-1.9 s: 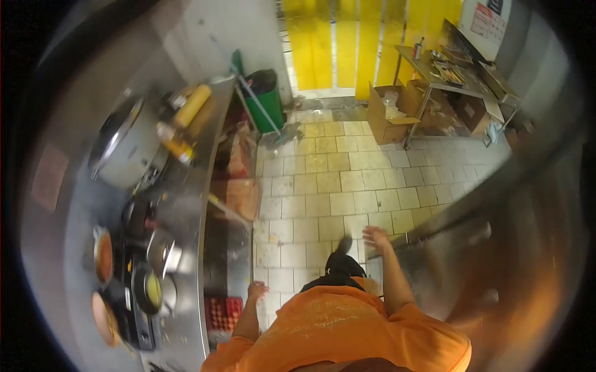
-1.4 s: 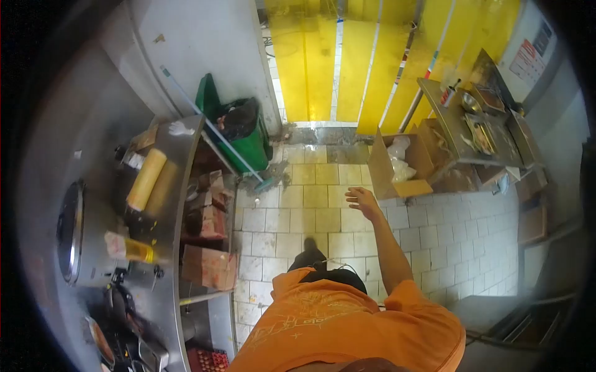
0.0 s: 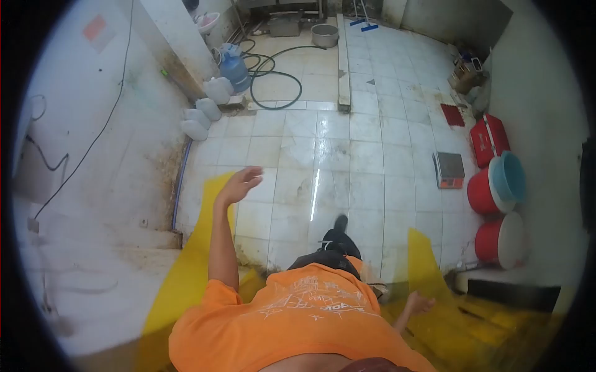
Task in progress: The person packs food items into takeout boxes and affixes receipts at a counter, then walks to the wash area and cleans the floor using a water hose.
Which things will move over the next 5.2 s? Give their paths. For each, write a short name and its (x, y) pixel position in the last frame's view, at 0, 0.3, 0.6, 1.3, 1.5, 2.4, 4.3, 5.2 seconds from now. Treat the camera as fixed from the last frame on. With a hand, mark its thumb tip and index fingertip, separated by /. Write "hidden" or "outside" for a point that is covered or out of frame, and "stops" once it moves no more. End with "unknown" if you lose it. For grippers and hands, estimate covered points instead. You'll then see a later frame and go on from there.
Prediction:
yellow plastic strip curtain: (317, 302) (507, 245) hidden hidden hidden hidden hidden hidden
left hand: (259, 178)/(259, 170) (279, 203)/(275, 207) (278, 175)/(277, 183) (278, 43)/(277, 48) (281, 56)/(280, 61) outside outside outside
right hand: (421, 289)/(432, 301) (392, 130)/(394, 129) (339, 48)/(340, 52) (345, 48)/(348, 52) (324, 6)/(327, 9) outside outside outside

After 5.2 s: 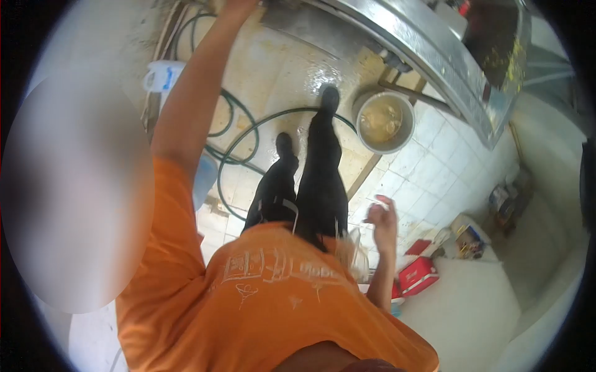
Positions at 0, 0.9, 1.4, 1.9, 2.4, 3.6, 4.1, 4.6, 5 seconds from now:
green garden hose: (250, 128) (281, 137) (276, 213) (272, 193) (288, 148) (263, 149) (254, 132) (246, 165) (241, 165)
left hand: outside (277, 144)/(284, 134) (258, 223)/(260, 217) (252, 204)/(253, 199) (311, 144)/(307, 133) (306, 138)/(303, 135) (304, 156)/(301, 154) (248, 131)/(234, 128) (254, 133)/(235, 134)
right hand: (365, 207)/(366, 198) (342, 136)/(334, 138) (319, 171)/(317, 177) (311, 153)/(311, 160) (337, 109)/(335, 116) (342, 103)/(333, 100) (317, 135)/(312, 140) (271, 141)/(274, 150) (281, 149)/(284, 147)

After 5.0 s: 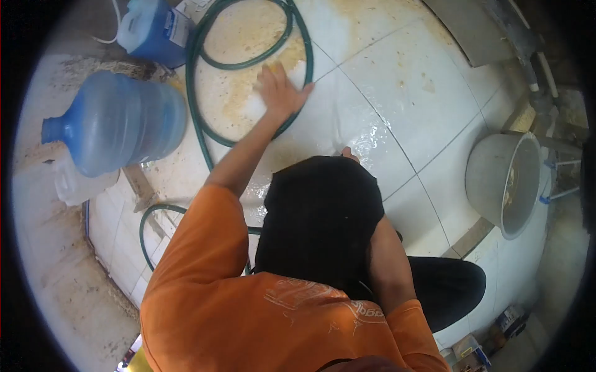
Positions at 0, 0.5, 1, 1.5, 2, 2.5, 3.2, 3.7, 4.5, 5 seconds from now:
green garden hose: (233, 143) (224, 122) (228, 107) (246, 94) (284, 92) (297, 47) (297, 50) (302, 53) (338, 187) (350, 197)
metal pot of murky water: (504, 183) (504, 183) (504, 183) (504, 183) (504, 183) (504, 183) (504, 183) (504, 183) (504, 183) (496, 163)
left hand: (305, 85)/(267, 66) (266, 113)/(264, 75) (272, 60)/(267, 49) (256, 82)/(259, 69) (285, 102)/(279, 83) (289, 114)/(295, 95) (293, 113)/(299, 94) (294, 106)/(298, 94) (514, 180)/(523, 171) (482, 166)/(484, 164)
right hand: (337, 155)/(342, 157) (315, 149)/(319, 159) (295, 160)/(300, 174) (312, 98)/(299, 112) (403, 52)/(398, 63) (369, 17)/(366, 30) (450, 88)/(444, 92) (481, 122)/(474, 123) (453, 241)/(444, 240) (463, 236)/(452, 237)

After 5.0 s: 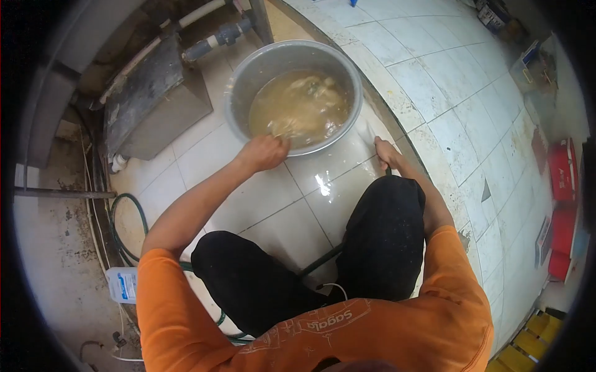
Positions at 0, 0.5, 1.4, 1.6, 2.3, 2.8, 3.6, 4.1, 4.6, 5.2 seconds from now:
green garden hose: (307, 270) (306, 259) (304, 261) (302, 260) (293, 257) (253, 236) (252, 250) (184, 271) (259, 238) (258, 242)
metal pot of murky water: (294, 99) (234, 151) (234, 150) (243, 144) (316, 97) (326, 83) stops
left hand: (279, 151)/(278, 146) (228, 216)/(227, 210) (228, 214)/(226, 211) (237, 207)/(236, 202) (333, 152)/(329, 149) (236, 162)/(241, 157) (266, 215)/(265, 223) (251, 208)/(251, 211) (256, 198)/(264, 198) (209, 173)/(209, 172)
right hand: (377, 137)/(376, 153) (346, 105)/(348, 120) (344, 117)/(345, 132) (349, 97)/(352, 110) (305, 31)/(321, 46) (221, 105)/(224, 123) (261, 165)/(257, 175) (249, 144)/(245, 162) (266, 148)/(256, 170) (250, 143)/(252, 166)

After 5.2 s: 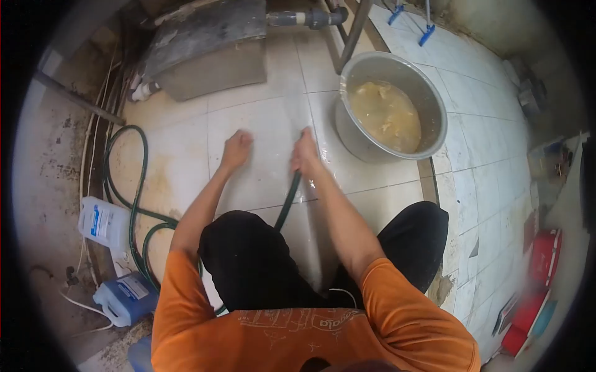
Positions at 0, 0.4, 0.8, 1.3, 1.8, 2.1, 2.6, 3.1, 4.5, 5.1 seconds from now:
green garden hose: (277, 226) (182, 228) (164, 222) (155, 215) (135, 204) (147, 210) (163, 217) (152, 211) (153, 213) (157, 216)
left hand: (248, 138)/(247, 138) (173, 235)/(169, 232) (173, 237)/(168, 233) (179, 241)/(172, 235) (180, 239)/(171, 235) (173, 232)/(166, 230) (169, 230)/(165, 228) (174, 233)/(168, 231) (177, 234)/(171, 233) (171, 231)/(167, 230)
right hand: (308, 126)/(302, 148) (270, 105)/(268, 123) (167, 164)/(171, 179) (153, 80)/(152, 93) (134, 88)/(135, 96) (159, 117)/(160, 125) (170, 91)/(168, 101) (152, 102)/(152, 113) (144, 85)/(144, 93) (152, 73)/(151, 84)

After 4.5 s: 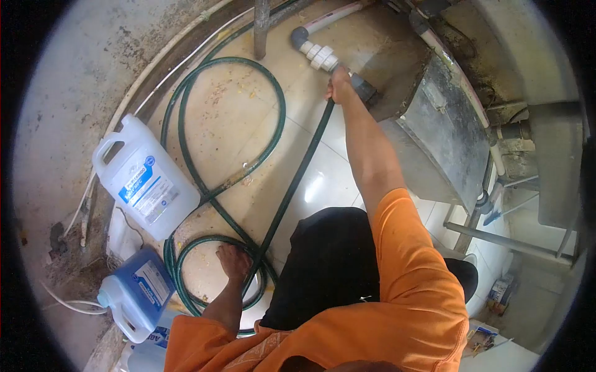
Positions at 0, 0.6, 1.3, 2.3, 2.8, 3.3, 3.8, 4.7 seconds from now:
green garden hose: (233, 223) (234, 226) (233, 223) (236, 226) (213, 227) (205, 237) (213, 218) (220, 227)
white plastic jerrycan with blue label: (145, 178) (145, 178) (145, 178) (145, 178) (145, 178) (145, 178) (145, 178) (157, 158)
left hand: (243, 255)/(233, 247) (242, 253)/(235, 246) (243, 256)/(234, 247) (221, 195)/(204, 190) (194, 194)/(184, 194) (184, 201)/(171, 197) (189, 204)/(185, 192) (196, 166)/(192, 151)
right hand: (341, 66)/(333, 77) (364, 70)/(351, 79) (375, 81)/(362, 90) (287, 207)/(292, 221) (259, 228)/(270, 238) (260, 230)/(272, 239) (265, 227)/(274, 238) (299, 173)/(303, 190)

